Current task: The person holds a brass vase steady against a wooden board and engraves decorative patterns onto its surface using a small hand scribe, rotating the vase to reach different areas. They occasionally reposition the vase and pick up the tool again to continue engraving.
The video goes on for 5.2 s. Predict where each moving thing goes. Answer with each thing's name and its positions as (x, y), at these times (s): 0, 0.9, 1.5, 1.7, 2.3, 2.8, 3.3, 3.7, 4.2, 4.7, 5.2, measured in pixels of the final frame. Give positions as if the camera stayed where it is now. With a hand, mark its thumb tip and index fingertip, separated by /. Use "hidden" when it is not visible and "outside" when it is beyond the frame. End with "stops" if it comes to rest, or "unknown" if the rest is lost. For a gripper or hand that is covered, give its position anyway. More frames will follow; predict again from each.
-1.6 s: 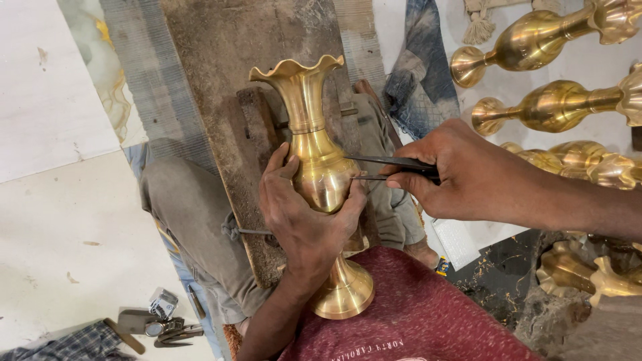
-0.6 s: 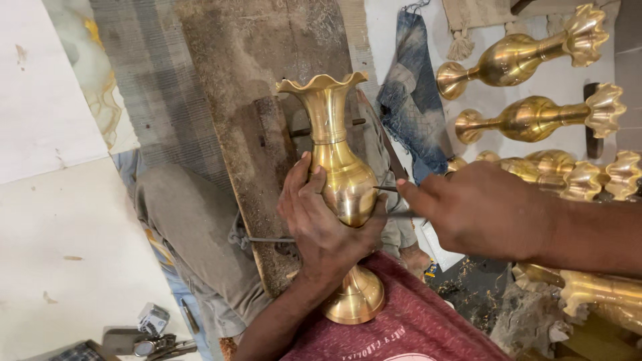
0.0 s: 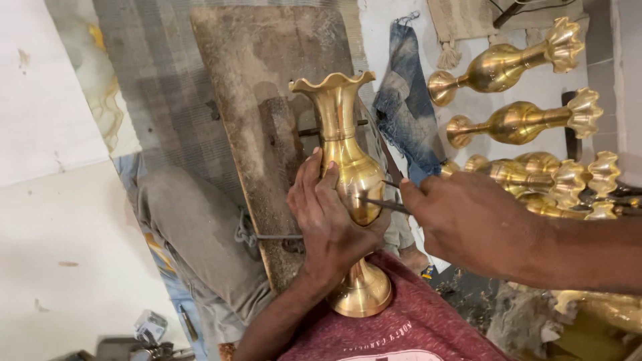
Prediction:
brass vase with fluted rim: (354, 183) (354, 188) (357, 194) (360, 193) (363, 193) (365, 193) (372, 191) (375, 191) (370, 194) (366, 199) (360, 198)
black metal divider scribe: (399, 201) (389, 219) (406, 205) (411, 202) (423, 184) (414, 181) (406, 180) (395, 185) (400, 198) (402, 205) (479, 191)
left hand: (383, 200)/(333, 162) (379, 216)/(333, 166) (378, 230)/(334, 169) (377, 226)/(333, 170) (373, 226)/(332, 171) (372, 226)/(331, 173) (371, 226)/(332, 176) (366, 227)/(330, 178) (363, 229)/(330, 177) (366, 228)/(331, 178) (375, 229)/(331, 180)
right hand: (440, 218)/(408, 184) (430, 228)/(404, 190) (423, 208)/(409, 187) (427, 204)/(393, 184) (433, 165)/(407, 143) (403, 186)/(409, 152) (399, 193)/(400, 170) (392, 198)/(391, 176) (390, 205)/(387, 211) (394, 203)/(406, 237) (473, 201)/(433, 182)

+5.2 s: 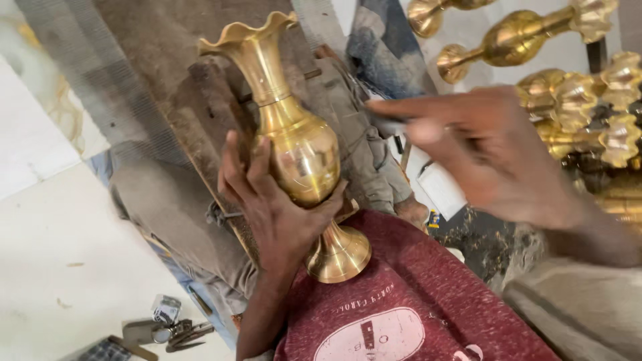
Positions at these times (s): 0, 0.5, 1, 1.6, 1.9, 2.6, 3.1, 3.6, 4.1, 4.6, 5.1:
brass vase with fluted rim: (301, 155) (298, 146) (301, 144) (243, 165) (72, 284) (16, 279) outside stops
brass vase with fluted rim: (461, 4) (461, 4) (461, 4) (461, 4) (461, 4) (461, 4) outside outside (320, 95) (287, 122) (295, 131)
black metal divider scribe: (426, 124) (397, 160) (377, 132) (376, 127) (375, 124) (524, 4) outside outside outside outside (372, 123)
left hand: (340, 186)/(267, 140) (334, 181)/(249, 140) (342, 172)/(254, 127) (258, 212)/(219, 153) (155, 279)/outside unknown
right hand: (415, 137)/(379, 122) (385, 165)/(380, 141) (356, 112)/(372, 95) (355, 116)/(363, 97) (354, 116)/(357, 93) outside outside outside outside outside/(330, 3) (344, 132)/(349, 126)

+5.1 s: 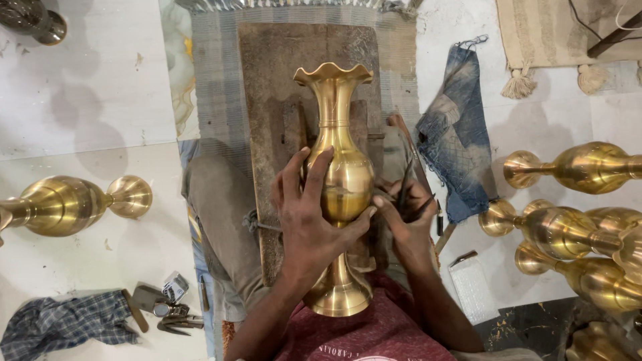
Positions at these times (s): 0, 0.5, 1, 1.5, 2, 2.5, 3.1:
brass vase with fluted rim: (339, 183) (345, 183) (347, 186) (349, 189) stops
black metal divider scribe: (410, 201) (433, 204) (426, 196) (426, 190) (400, 208) (419, 218) (399, 201)
left hand: (365, 216)/(323, 154) (371, 189)/(328, 148) (370, 195)/(329, 151) (369, 201)/(333, 156) (370, 232)/(330, 155) (369, 237)/(333, 158) (371, 232)/(331, 157)
right hand: (382, 199)/(389, 195) (403, 220)/(412, 162) (402, 212)/(407, 153) (401, 209)/(399, 147) (406, 236)/(378, 218) (407, 227)/(424, 220) (425, 209)/(391, 194)

